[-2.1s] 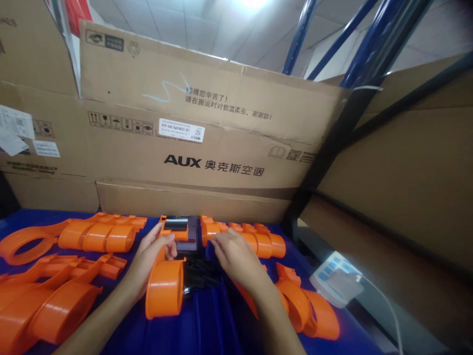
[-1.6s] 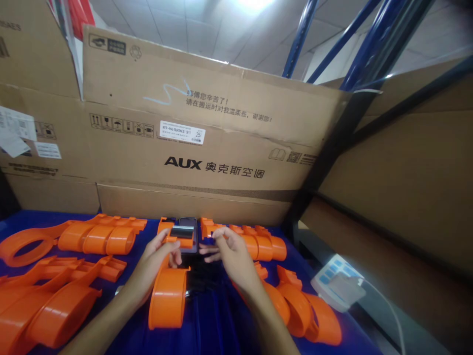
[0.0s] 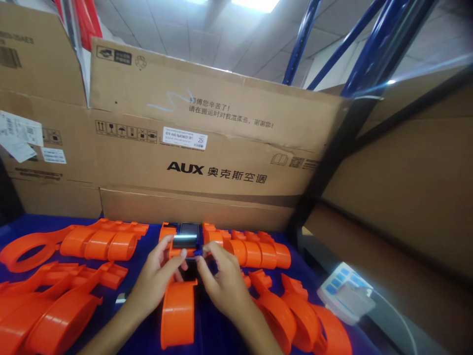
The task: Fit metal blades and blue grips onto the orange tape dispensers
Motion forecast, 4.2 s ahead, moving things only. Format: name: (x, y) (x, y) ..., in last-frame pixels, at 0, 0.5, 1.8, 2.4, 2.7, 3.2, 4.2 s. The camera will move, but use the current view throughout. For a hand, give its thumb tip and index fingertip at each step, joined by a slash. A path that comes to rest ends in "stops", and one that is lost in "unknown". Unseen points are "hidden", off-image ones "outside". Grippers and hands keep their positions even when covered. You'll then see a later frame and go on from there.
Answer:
orange tape dispenser: (178, 301) (177, 304) (157, 290) (158, 291) (152, 286) (165, 297) (196, 296)
small blue plastic clip: (200, 255) (194, 256) (154, 227) (158, 227) (150, 225) (164, 233) (177, 261)
left hand: (186, 248)/(185, 242) (187, 249)/(187, 244) (155, 225)/(178, 224) (155, 226)/(177, 225) (149, 228)/(172, 224) (164, 232)/(182, 225) (183, 261)/(177, 236)
right hand: (200, 254)/(202, 262) (198, 257)/(203, 264) (193, 285)/(186, 287) (179, 320)/(174, 315) (192, 333)/(185, 333) (210, 248)/(206, 248) (193, 273)/(191, 242)

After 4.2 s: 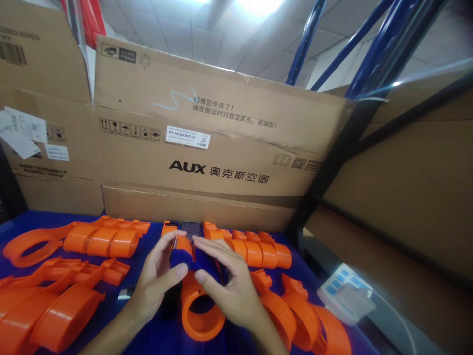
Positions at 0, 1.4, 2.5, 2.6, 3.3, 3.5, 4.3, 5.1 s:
orange tape dispenser: (198, 294) (196, 247) (199, 254) (199, 256) (141, 224) (149, 229) (149, 240) (149, 240)
blue plastic grip: (205, 260) (199, 268) (229, 242) (229, 240) (155, 209) (157, 215) hidden hidden
left hand: (186, 259)/(179, 234) (189, 264)/(172, 244) (196, 277)/(186, 235) (196, 285)/(185, 238) (150, 230)/(142, 208) (156, 235)/(148, 214) (142, 246)/(155, 222) unknown
right hand: (195, 271)/(194, 240) (190, 281)/(206, 243) unknown

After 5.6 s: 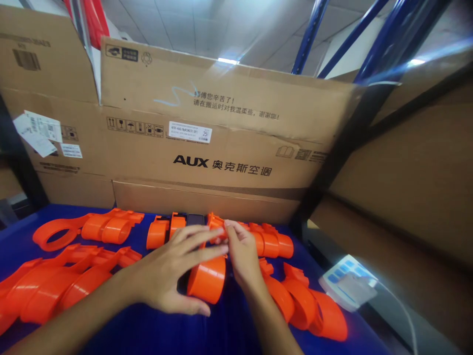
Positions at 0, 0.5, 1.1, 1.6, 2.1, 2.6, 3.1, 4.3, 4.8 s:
orange tape dispenser: (208, 271) (190, 240) (168, 229) (168, 229) (170, 230) (165, 229) (176, 254) (184, 268) (181, 272)
metal blade: hidden hidden hidden hidden hidden hidden (201, 230) (208, 224) (198, 221)
left hand: (202, 298)/(224, 247) (186, 243)/(195, 223) (154, 218)/(170, 210) (157, 218)/(172, 210) (160, 219)/(173, 210) (154, 216)/(169, 205) (179, 226)/(182, 227) (185, 233)/(183, 227) (185, 236)/(184, 226)
right hand: (224, 220)/(220, 226) (224, 219)/(217, 217) (169, 271)/(170, 275) (168, 273)/(163, 261) (165, 260)/(151, 261) (190, 255)/(188, 256) (209, 221)/(209, 227) (213, 224)/(215, 227) (207, 232)/(198, 224)

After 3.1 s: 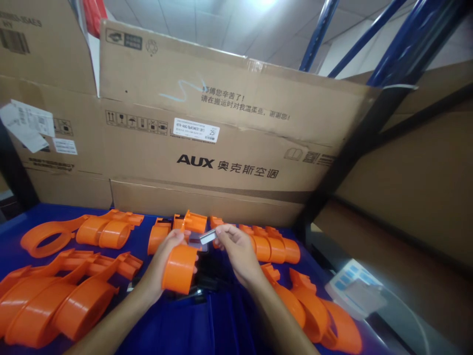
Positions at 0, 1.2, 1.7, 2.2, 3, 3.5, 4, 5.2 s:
orange tape dispenser: (181, 262) (189, 277) (187, 283) (177, 268) (188, 277) (194, 295) (190, 293) (189, 295)
metal blade: (208, 237) (215, 229) (205, 227) (185, 215) (194, 222) hidden hidden hidden
black roller: hidden hidden hidden hidden (218, 248) (208, 238) (204, 237) (196, 240)
left hand: (184, 232)/(186, 232) (190, 240)/(187, 231) (191, 243)/(188, 231) (179, 227)/(179, 229) (187, 234)/(185, 230) (198, 247)/(196, 239) stops
right hand: (216, 227)/(215, 233) (221, 230)/(221, 233) (215, 239)/(205, 230) (213, 260)/(214, 259) (216, 247)/(214, 245) (213, 245)/(208, 233) (222, 240)/(212, 228) (221, 247)/(222, 251)

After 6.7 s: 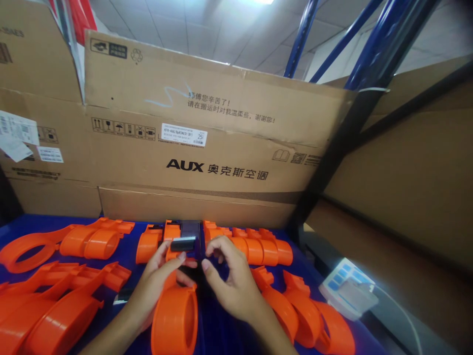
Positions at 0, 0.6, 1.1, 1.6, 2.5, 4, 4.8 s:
orange tape dispenser: (175, 311) (167, 326) (172, 325) (170, 321) (170, 322) hidden (191, 292)
black roller: (183, 244) (190, 254) hidden hidden hidden hidden hidden
small blue plastic clip: (206, 262) (199, 267) (189, 263) (182, 253) (175, 254) hidden (174, 262)
left hand: (188, 251)/(184, 244) (191, 265)/(193, 240) (192, 261)/(195, 247) (185, 249)/(193, 248) (176, 247)/(192, 249) unknown
right hand: (205, 255)/(207, 255) (205, 255)/(196, 236) (194, 258)/(200, 247) (208, 255)/(215, 267) (224, 276)/(234, 284) (202, 269)/(201, 254) (202, 273)/(201, 254)

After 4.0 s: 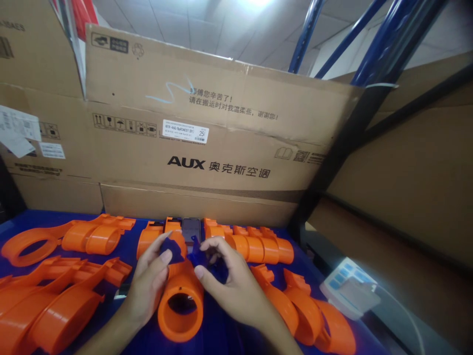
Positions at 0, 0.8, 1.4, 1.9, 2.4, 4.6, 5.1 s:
orange tape dispenser: hidden (191, 288) (192, 289) (190, 282) (186, 246) (127, 235) (121, 241)
small blue plastic clip: hidden (175, 258) (175, 261) (166, 268) hidden hidden hidden
blue plastic grip: (198, 253) (199, 256) (199, 258) (198, 264) (194, 264) hidden hidden
right hand: (202, 266)/(202, 250) (202, 269)/(201, 251) (202, 270)/(199, 250) (192, 283)/(196, 240) (192, 277)/(197, 238) (252, 235)/(223, 230) (250, 233)/(225, 230)

